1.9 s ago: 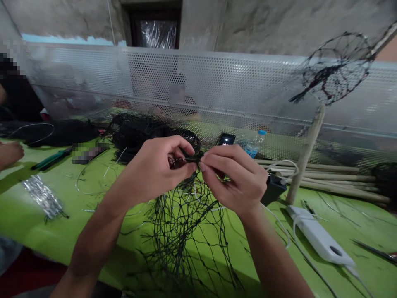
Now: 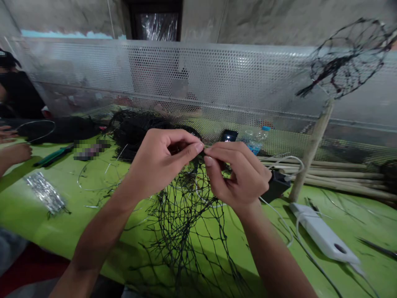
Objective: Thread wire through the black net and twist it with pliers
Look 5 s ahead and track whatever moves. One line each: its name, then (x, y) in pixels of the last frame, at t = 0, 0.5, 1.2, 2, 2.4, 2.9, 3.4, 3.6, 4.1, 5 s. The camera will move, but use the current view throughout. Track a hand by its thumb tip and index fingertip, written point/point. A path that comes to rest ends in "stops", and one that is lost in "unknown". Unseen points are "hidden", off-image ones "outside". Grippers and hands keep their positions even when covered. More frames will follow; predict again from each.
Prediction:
black net: (189, 220) (190, 218) (189, 221) (185, 224) (188, 221) (186, 221) (185, 223) (187, 224) (185, 226) (187, 230)
thin metal wire: (204, 150) (208, 150) (207, 150) (202, 153) (203, 151) (203, 151) (195, 155) (196, 157) (196, 162) (197, 163)
left hand: (205, 144)/(204, 151) (207, 147)/(206, 151) (199, 151)/(199, 157) (197, 152)/(197, 158) (199, 149)/(199, 154) (197, 148)/(198, 153) (200, 159)/(198, 158) (198, 162)/(198, 159) (193, 164)/(199, 164) (195, 163)/(196, 165)
right hand: (208, 155)/(203, 156) (211, 151)/(208, 153) (203, 167)/(208, 135) (210, 161)/(202, 151) (210, 156)/(201, 154) (207, 158)/(202, 159) (205, 162)/(202, 166) (203, 163)/(203, 170) (194, 168)/(203, 178) (199, 167)/(202, 178)

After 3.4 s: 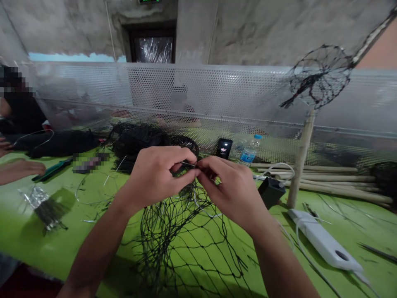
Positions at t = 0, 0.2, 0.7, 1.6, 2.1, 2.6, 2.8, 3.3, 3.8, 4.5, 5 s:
black net: (183, 232) (185, 233) (183, 234) (185, 238) (188, 241) (188, 237) (185, 237) (180, 237) (177, 237) (174, 237) (178, 239)
thin metal wire: (191, 166) (192, 167) (192, 172) (193, 173) (197, 175) (197, 178) (195, 179) (192, 177) (191, 179) (192, 177) (191, 172)
left hand: (196, 169)/(193, 168) (193, 172)/(194, 169) (189, 174)/(194, 173) (190, 173)/(191, 175) (191, 174)/(193, 174) (194, 180)/(192, 183) (193, 183)/(191, 185) (190, 175)/(189, 179) (190, 176)/(188, 182) (191, 175)/(188, 182) (190, 169)/(186, 178)
right hand: (201, 172)/(198, 175) (198, 173)/(199, 179) (190, 178)/(199, 187) (194, 177)/(198, 186) (204, 176)/(199, 181) (201, 172)/(196, 178) (198, 172)/(194, 176) (205, 180)/(196, 186) (198, 185)/(193, 187) (191, 182)/(191, 183) (193, 177)/(191, 177)

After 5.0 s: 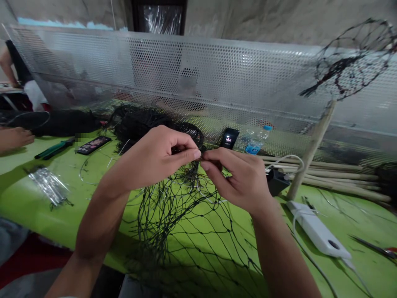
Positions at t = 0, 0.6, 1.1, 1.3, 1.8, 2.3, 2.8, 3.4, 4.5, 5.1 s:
left hand: (200, 154)/(195, 163) (204, 153)/(196, 159) (203, 154)/(201, 159) (201, 152)/(198, 157) (197, 154)/(194, 158) (200, 158)/(200, 162) (196, 157)/(194, 163) (204, 156)/(200, 162) (198, 149)/(197, 155) (200, 153)/(200, 154)
right hand: (203, 163)/(201, 163) (203, 155)/(207, 170) (211, 150)/(210, 155) (206, 160)/(208, 147) (203, 161)/(200, 154) (203, 164)/(208, 173) (201, 166)/(195, 159) (202, 160)/(205, 167) (206, 155)/(202, 150) (207, 156)/(206, 151)

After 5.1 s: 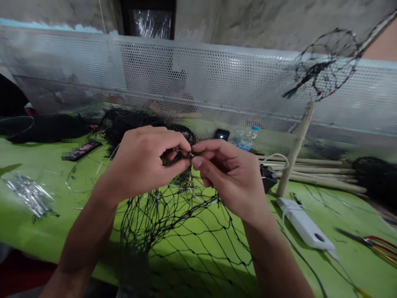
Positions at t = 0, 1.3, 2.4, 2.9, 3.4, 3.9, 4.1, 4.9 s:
black net: (175, 223) (179, 221) (176, 219) (174, 218) (174, 217) (173, 217) (172, 217) (176, 216)
left hand: (187, 156)/(187, 156) (182, 154)/(187, 147) (185, 149)/(191, 148) (182, 147)/(190, 149) (189, 148)/(188, 153) (191, 154)/(183, 163) stops
right hand: (193, 158)/(193, 153) (197, 155)/(195, 153) (193, 154)/(187, 153) (197, 152)/(193, 152) (192, 150)/(193, 155) (193, 148)/(195, 153) (197, 148)/(197, 153) (195, 153)/(197, 155)

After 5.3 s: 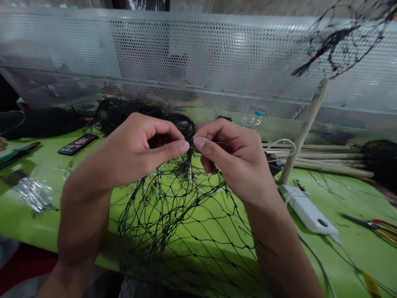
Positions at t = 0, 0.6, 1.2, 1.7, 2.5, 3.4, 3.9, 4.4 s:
left hand: (190, 146)/(184, 152) (191, 154)/(187, 154) (189, 151)/(184, 150) (186, 145)/(182, 149) (182, 144)/(190, 150) (185, 150)/(185, 158) (187, 150)/(185, 157) (187, 144)/(185, 153)
right hand: (190, 140)/(197, 146) (192, 138)/(199, 147) (199, 144)/(201, 153) (197, 142)/(202, 150) (196, 143)/(199, 152) (193, 148)/(195, 157) (191, 148)/(192, 156) (193, 144)/(195, 150)

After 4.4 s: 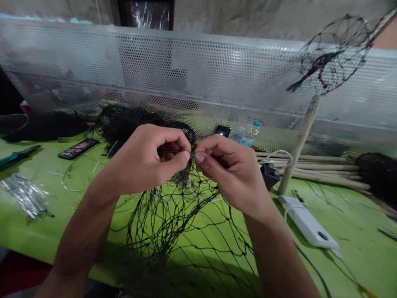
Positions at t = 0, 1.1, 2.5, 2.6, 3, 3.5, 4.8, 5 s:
black net: (177, 219) (185, 219) (182, 221) (182, 220) (182, 220) (179, 219) (188, 222) (185, 221)
left hand: (189, 154)/(186, 163) (187, 165)/(192, 168) (189, 158)/(185, 162) (187, 152)/(185, 162) (191, 154)/(194, 157) (192, 155)/(192, 158) (196, 152)/(195, 153) (196, 149)/(195, 153)
right hand: (194, 154)/(196, 160) (196, 155)/(196, 163) (195, 153)/(196, 160) (195, 153)/(195, 160) (198, 153)/(197, 158) (193, 161)/(194, 159) (202, 160)/(191, 151) (203, 158)/(191, 150)

